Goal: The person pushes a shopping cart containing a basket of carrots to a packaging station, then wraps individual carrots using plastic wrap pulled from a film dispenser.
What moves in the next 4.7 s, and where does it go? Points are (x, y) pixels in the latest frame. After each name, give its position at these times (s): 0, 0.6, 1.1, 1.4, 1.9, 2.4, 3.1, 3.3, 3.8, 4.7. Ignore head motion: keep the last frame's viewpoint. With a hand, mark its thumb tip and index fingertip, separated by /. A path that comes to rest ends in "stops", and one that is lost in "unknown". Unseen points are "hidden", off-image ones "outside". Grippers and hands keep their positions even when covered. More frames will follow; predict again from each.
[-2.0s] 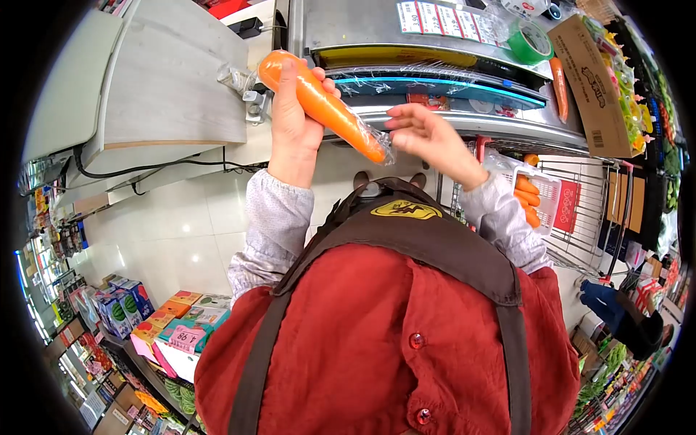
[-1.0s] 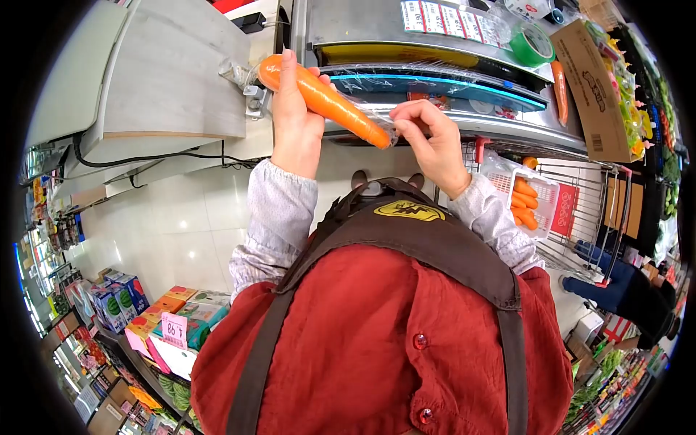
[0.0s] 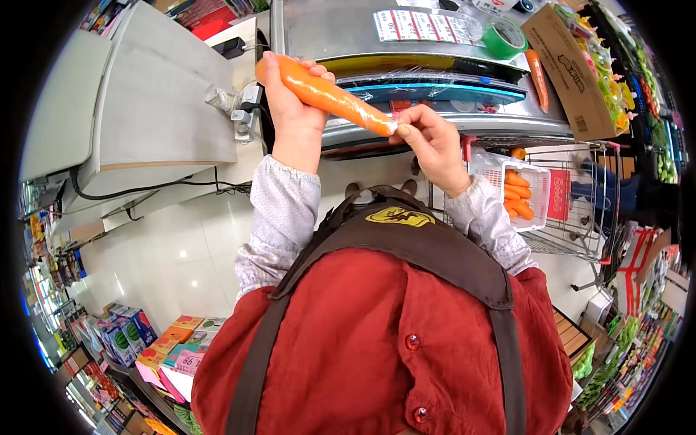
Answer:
orange carrot: (324, 95) (438, 87) (560, 114) (534, 74) (523, 92) stops
orange carrot: hidden hidden hidden hidden (562, 197) (506, 208) (525, 172) (481, 144) (390, 118) (367, 77)
clear plastic wrap: (419, 83) (419, 83) (419, 83) (419, 83) (419, 83) (419, 83) (419, 83) (419, 83) (419, 83) (359, 100)
left hand: (264, 55)/(296, 62) (479, 72)/(452, 50) (552, 143)/(536, 128) (523, 146)/(510, 138) (506, 151)/(496, 147) (498, 160)/(488, 158) (516, 182)/(515, 148) (482, 163)/(481, 127) (374, 127)/(379, 120) (324, 100)/(329, 104)
right hand: (398, 127)/(397, 126) (442, 147)/(455, 127) (545, 146)/(544, 146) (533, 97)/(529, 104) (557, 149)/(554, 152) (509, 199)/(511, 209) (543, 175)/(533, 169) (509, 157)/(494, 163) (413, 142)/(408, 105) (387, 92)/(376, 62)

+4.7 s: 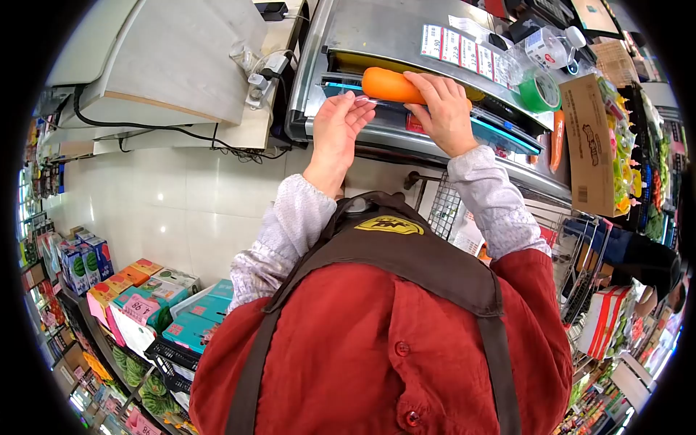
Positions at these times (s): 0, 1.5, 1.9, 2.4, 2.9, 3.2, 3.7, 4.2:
orange carrot: (400, 87) (417, 74) (442, 51) (399, 162) (402, 151) (401, 139) (407, 120) (415, 114)
clear plastic wrap: (381, 104) (401, 86) (414, 73) (405, 121) (402, 119) (399, 109) (396, 99) (360, 94)
left hand: (348, 93)/(351, 99) (397, 91)/(396, 57) (414, 37)/(398, 40) (380, 143)/(369, 150) (348, 126)/(339, 125) (374, 120)/(381, 119) (393, 122)/(393, 114) (410, 95)/(396, 92)
right hand: (411, 107)/(412, 74) (418, 95)/(436, 73) (440, 75)/(460, 68) (408, 176)/(419, 158) (410, 172)/(415, 146) (411, 156)/(416, 135) (415, 137)/(417, 115) (415, 95)/(424, 84)

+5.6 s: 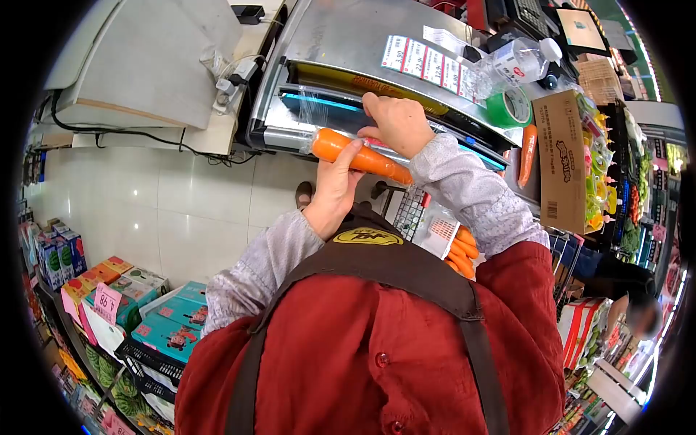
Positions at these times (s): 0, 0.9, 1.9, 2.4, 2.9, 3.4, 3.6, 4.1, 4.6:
orange carrot: (361, 157) (354, 176) (294, 175) (305, 167) (275, 172) (279, 168) (279, 163) (285, 157) (295, 159)
clear plastic wrap: (332, 117) (361, 160) (339, 187) (358, 191) (334, 115) stops
left hand: (356, 142)/(348, 137) (339, 159)/(341, 162) (285, 154)/(274, 157) (304, 142)/(289, 144) (287, 157)/(264, 148) (303, 169)/(275, 151) (299, 165)/(269, 148) (303, 158)/(273, 140) (311, 163)/(284, 141)
right hand: (363, 134)/(375, 113) (363, 121)/(373, 106) (375, 181)/(369, 164) (392, 198)/(388, 177) (387, 229)/(386, 217) (302, 180)/(291, 149) (289, 182)/(307, 146) (311, 151)/(318, 146) (316, 155)/(322, 149)

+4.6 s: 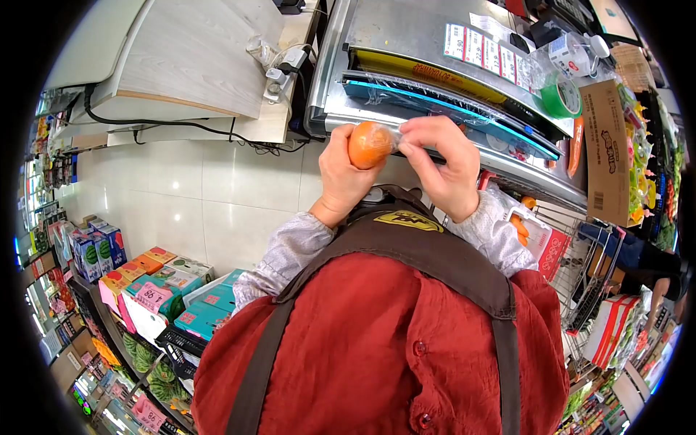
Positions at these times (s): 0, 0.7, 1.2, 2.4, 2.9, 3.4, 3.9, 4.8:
orange carrot: (370, 146) (402, 173) (387, 131) (334, 88) (374, 99) (517, 147) (589, 170) (564, 145)
left hand: (386, 150)/(359, 128) (407, 183)/(407, 150) (409, 138)/(404, 111) (301, 52)/(315, 62) (373, 57)/(377, 61) (543, 159)/(536, 136) (555, 214)/(544, 193) (512, 192)/(505, 184)
right hand: (403, 142)/(409, 137) (408, 132)/(407, 141) (403, 114)/(401, 138) (392, 155)/(396, 154) (412, 162)/(406, 160) (488, 190)/(504, 174) (571, 192)/(577, 189) (547, 246)/(541, 249)

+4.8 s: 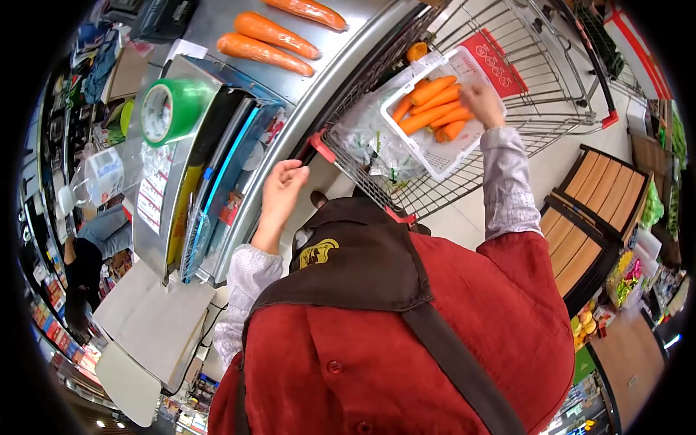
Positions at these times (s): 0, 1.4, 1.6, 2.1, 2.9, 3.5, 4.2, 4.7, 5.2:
orange carrot: (454, 116) (347, 166) (310, 192) (252, 199) (201, 200) (201, 210) (209, 212) (196, 216) (198, 209)
clear plastic wrap: (201, 223) (201, 223) (201, 223) (201, 223) (200, 263) (192, 274) (195, 259) (187, 254) (184, 255)
left hand: (305, 169)/(301, 164) (305, 251)/(270, 213) (258, 279)/(239, 258) (201, 293)/(207, 275) (192, 289)/(195, 286) (178, 296)/(177, 294) (198, 290)/(173, 299) (186, 289)/(165, 284) (180, 292)/(158, 291)
right hand: (456, 88)/(458, 96) (309, 207)/(296, 199) (284, 263)/(285, 246) (219, 286)/(191, 288) (188, 271)/(164, 272) (199, 271)/(166, 278) (196, 263)/(173, 264) (188, 266)/(166, 258) (190, 263)/(167, 256)

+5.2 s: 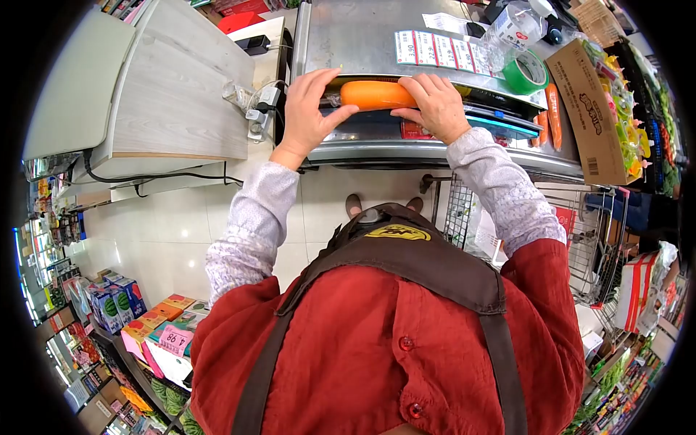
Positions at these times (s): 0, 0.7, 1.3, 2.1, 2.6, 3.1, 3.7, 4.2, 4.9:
orange carrot: (383, 96) (391, 77) (403, 206) (397, 181) (388, 165) (392, 145) (393, 142) (396, 171) (314, 178)
clear plastic wrap: (383, 100) (390, 85) (399, 153) (393, 140) (391, 127) (373, 121) (367, 122) (362, 135) (365, 118)
left hand: (357, 108)/(341, 73) (383, 94)/(375, 62) (390, 228)/(378, 193) (367, 176)/(370, 162) (364, 159)/(371, 158) (383, 135)/(376, 126) (380, 118)/(377, 121) (384, 155)/(378, 150) (340, 167)/(316, 164)
right hand: (397, 112)/(404, 81) (399, 88)/(408, 68) (418, 227)/(420, 190) (403, 189)/(409, 183) (405, 180)/(395, 152) (404, 141)/(405, 124) (391, 115)/(392, 93) (388, 116)/(385, 96) (389, 119)/(383, 90)

